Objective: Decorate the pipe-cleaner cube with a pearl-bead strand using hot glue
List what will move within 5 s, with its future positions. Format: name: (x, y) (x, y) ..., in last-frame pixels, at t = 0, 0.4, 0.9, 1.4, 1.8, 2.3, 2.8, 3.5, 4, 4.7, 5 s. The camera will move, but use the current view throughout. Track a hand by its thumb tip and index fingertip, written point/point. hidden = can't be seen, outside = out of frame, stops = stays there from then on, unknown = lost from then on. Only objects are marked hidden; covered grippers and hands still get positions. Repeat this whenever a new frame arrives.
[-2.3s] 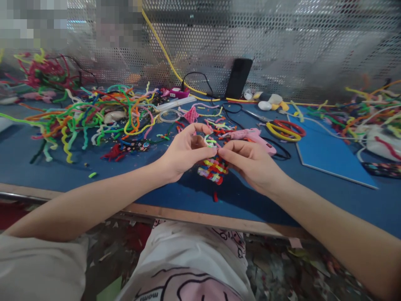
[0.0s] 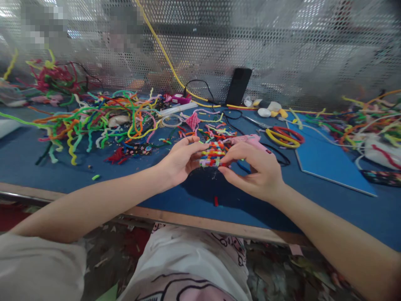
multicolored woven pipe-cleaner cube: (214, 155) (213, 153) (220, 156) (220, 160) (223, 145) (222, 148) (221, 153) (220, 154) (218, 158) stops
left hand: (209, 145)/(198, 141) (208, 145)/(196, 141) (223, 149)/(202, 137) (222, 157)/(207, 149) (218, 146)/(208, 133) (218, 144)/(213, 143) (221, 153)/(214, 149) (218, 154)/(214, 155) (217, 159)/(212, 161) (214, 158)/(211, 156) (214, 153)/(212, 153)
right hand: (220, 168)/(221, 166) (223, 166)/(221, 163) (231, 150)/(227, 142) (226, 155)/(222, 159) (228, 145)/(231, 144) (230, 144)/(228, 145) (225, 149)/(224, 150) (224, 152)/(223, 154) (219, 158)/(219, 162) (219, 158)/(221, 163) (220, 153)/(221, 156)

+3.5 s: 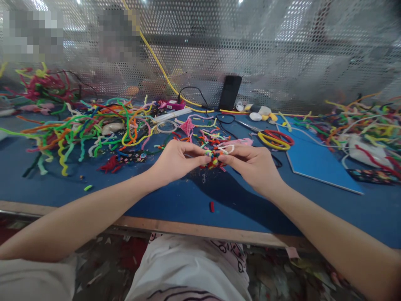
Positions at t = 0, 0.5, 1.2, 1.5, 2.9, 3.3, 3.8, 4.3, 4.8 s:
left hand: (212, 159)/(208, 160) (211, 164)/(207, 166) (208, 163)/(206, 162) (209, 158)/(206, 159) (206, 162)/(208, 159) (202, 164)/(206, 164) (206, 166)/(206, 168) (203, 165)/(203, 160) (206, 166)/(207, 165)
right hand: (217, 157)/(217, 159) (213, 163)/(213, 167) (213, 163)/(216, 168) (215, 158)/(216, 161) (215, 159)/(212, 161) (215, 162)/(208, 160) (215, 162)/(211, 166) (214, 163)/(213, 161) (214, 164)/(214, 168)

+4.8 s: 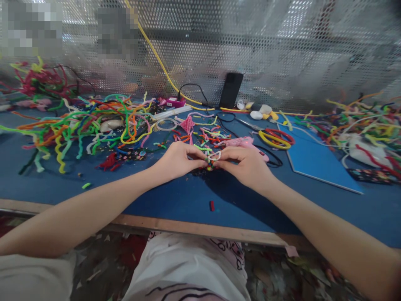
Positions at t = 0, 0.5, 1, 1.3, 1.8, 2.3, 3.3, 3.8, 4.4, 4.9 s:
multicolored woven pipe-cleaner cube: (210, 161) (209, 162) (210, 165) (210, 159) (211, 161) (210, 160) (215, 151) (215, 152) (214, 157) (213, 159)
left hand: (206, 165)/(208, 163) (209, 160)/(210, 158) (216, 159)/(214, 154) (211, 157)/(210, 153) (215, 162)/(208, 158) (213, 156)/(201, 154) (212, 151)/(208, 144) (212, 161)/(210, 151) (214, 172)/(211, 169) (215, 173)/(205, 171)
right hand: (215, 163)/(215, 166) (214, 160)/(212, 162) (212, 161)/(214, 162) (212, 158)/(213, 159) (212, 155)/(214, 159) (214, 154)/(213, 155) (224, 144)/(222, 142) (225, 146)/(222, 143) (220, 150)/(218, 148) (218, 153)/(217, 151)

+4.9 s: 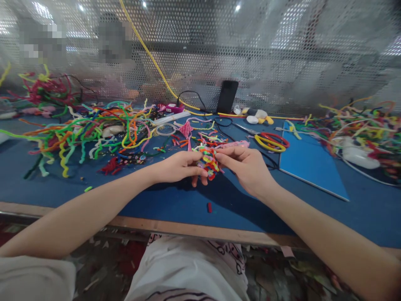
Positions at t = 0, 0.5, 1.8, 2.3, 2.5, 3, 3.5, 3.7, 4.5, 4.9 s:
multicolored woven pipe-cleaner cube: (210, 162) (209, 151) (205, 161) (204, 158) (202, 161) (201, 162) (201, 163) (204, 161) stops
left hand: (211, 175)/(203, 174) (215, 159)/(214, 154) (213, 166)/(205, 168) (212, 157)/(206, 160) (213, 164)/(207, 165) (215, 164)/(211, 165) (214, 160)/(210, 164) (215, 168)/(209, 167) (212, 180)/(208, 174) (217, 167)/(208, 167)
right hand: (214, 156)/(213, 154) (215, 155)/(214, 141) (210, 164)/(207, 152) (208, 162)/(208, 151) (208, 165)/(206, 155) (208, 168)/(205, 161) (208, 168)/(205, 155) (209, 170)/(203, 152) (208, 171)/(205, 159) (209, 169)/(207, 158)

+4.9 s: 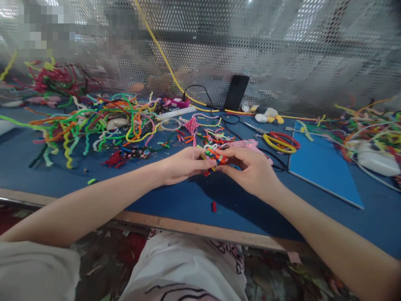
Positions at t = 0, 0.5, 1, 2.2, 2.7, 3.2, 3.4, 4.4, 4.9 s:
multicolored woven pipe-cleaner cube: (212, 160) (213, 159) (213, 159) (216, 151) (211, 160) (212, 163) (212, 165) (218, 156) (212, 165)
left hand: (226, 166)/(215, 165) (226, 167)/(220, 165) (223, 161)/(218, 165) (215, 170)/(219, 148) (213, 181)/(215, 168) (215, 184)/(213, 174) (214, 186)/(212, 177) (217, 160)/(215, 165) (213, 161)/(205, 173)
right hand: (215, 167)/(214, 156) (216, 166)/(212, 154) (216, 165)/(213, 153) (223, 152)/(220, 140) (218, 162)/(213, 150) (218, 169)/(214, 154) (217, 170)/(215, 157) (222, 164)/(222, 152) (222, 174)/(218, 162)

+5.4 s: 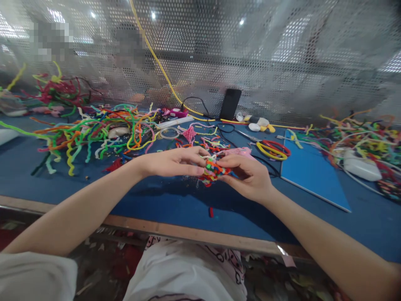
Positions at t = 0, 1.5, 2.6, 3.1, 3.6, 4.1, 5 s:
multicolored woven pipe-cleaner cube: (211, 170) (218, 163) (213, 163) (211, 162) (211, 167) (212, 171) (206, 168)
right hand: (218, 178)/(215, 167) (224, 170)/(219, 158) (219, 167)/(211, 158) (218, 172)/(206, 166) (217, 163)/(209, 160) (223, 159)/(218, 163) (211, 175)/(213, 170)

